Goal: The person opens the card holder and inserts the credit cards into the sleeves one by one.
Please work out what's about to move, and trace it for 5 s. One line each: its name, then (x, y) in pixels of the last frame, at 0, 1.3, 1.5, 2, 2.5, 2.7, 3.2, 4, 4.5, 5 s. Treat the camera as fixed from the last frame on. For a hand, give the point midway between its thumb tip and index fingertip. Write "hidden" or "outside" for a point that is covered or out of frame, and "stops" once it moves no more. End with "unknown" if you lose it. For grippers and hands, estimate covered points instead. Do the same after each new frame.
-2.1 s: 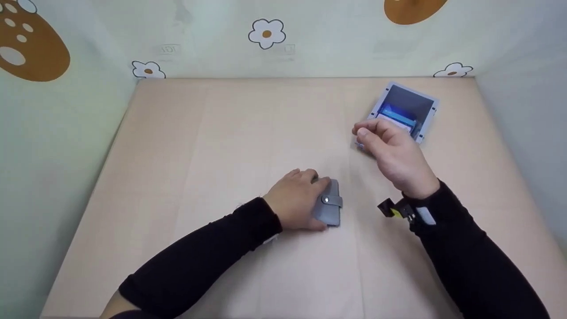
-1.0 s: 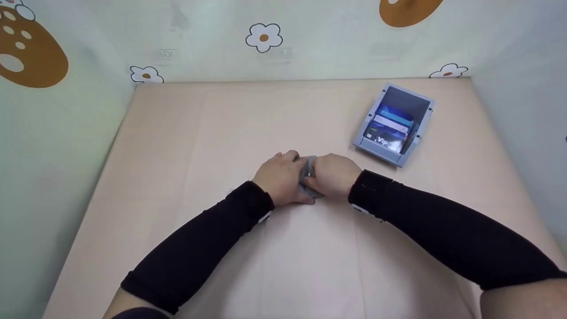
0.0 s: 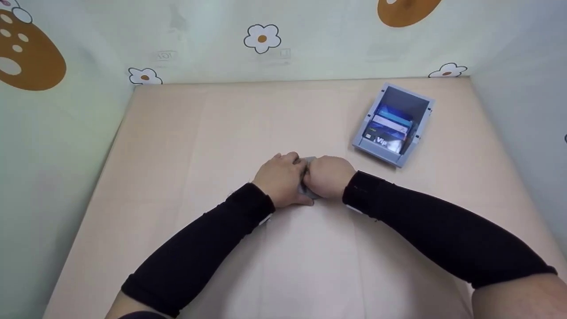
gray card holder wallet: (306, 178) (316, 179) (318, 179) (317, 177) (312, 172) stops
left hand: (306, 186) (319, 185) (320, 187) (316, 181) (296, 172) (290, 172) (290, 174) (304, 179) stops
right hand: (309, 182) (324, 174) (329, 175) (341, 175) (351, 173) (352, 174) (352, 175) (335, 169) (333, 176) (332, 177)

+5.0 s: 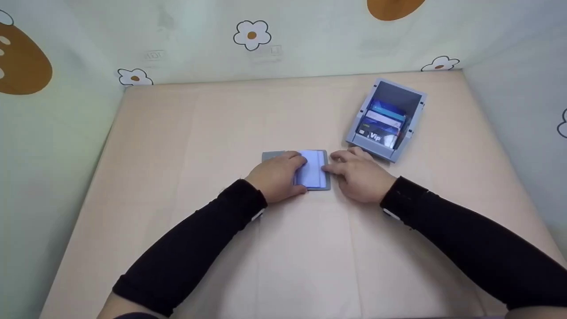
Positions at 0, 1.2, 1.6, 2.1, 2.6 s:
left hand: (302, 178) (278, 173) stops

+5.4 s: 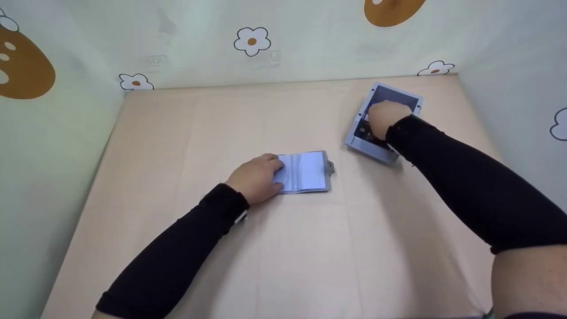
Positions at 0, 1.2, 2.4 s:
black VIP card: (366, 132) (366, 129) (374, 108)
left hand: (278, 178) (278, 178) (283, 164)
right hand: (374, 127) (371, 132) (372, 105)

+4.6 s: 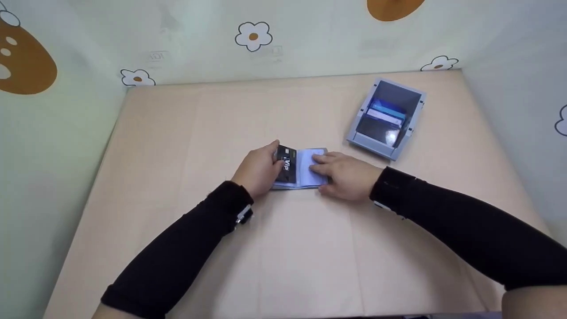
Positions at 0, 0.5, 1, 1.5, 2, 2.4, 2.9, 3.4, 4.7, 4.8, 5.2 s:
gray card holder wallet: (299, 170) (301, 170) (305, 170) (308, 170) (312, 170) (313, 170) (315, 173) (319, 173) (300, 168) stops
black VIP card: (286, 164) (288, 166) (290, 167) (295, 166) (298, 167) (299, 167) (303, 167) (305, 168) (312, 168) stops
left hand: (277, 153) (279, 155) (281, 157) (286, 158) (290, 164) (290, 170) (295, 171) (298, 172) (306, 175) stops

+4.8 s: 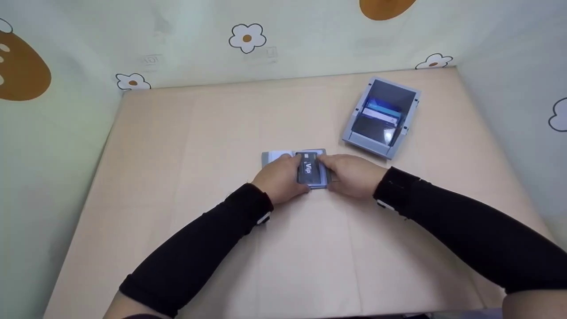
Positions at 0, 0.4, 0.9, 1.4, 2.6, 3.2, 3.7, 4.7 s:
black VIP card: (308, 168) (307, 168) (306, 166) (306, 166) (288, 162) (284, 165) stops
left hand: (302, 176) (302, 177) (300, 176) (306, 173) (279, 154) (277, 159) (272, 161) (274, 168)
right hand: (319, 173) (318, 173) (320, 173) (316, 170) (318, 175) (318, 176) (319, 176) (343, 137)

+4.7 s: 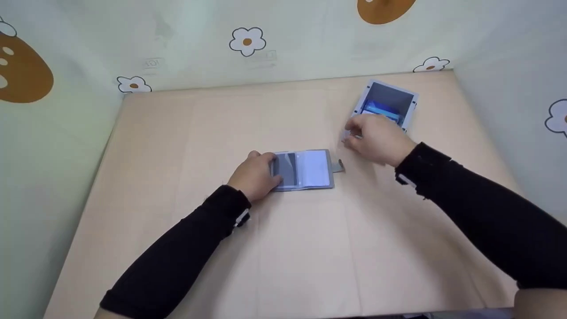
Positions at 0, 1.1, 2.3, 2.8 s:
black VIP card: (284, 169) (295, 173) stops
black chip card: hidden (363, 128) (365, 126) (370, 118)
left hand: (274, 170) (284, 174) stops
right hand: (343, 138) (376, 132) (374, 127) (374, 118)

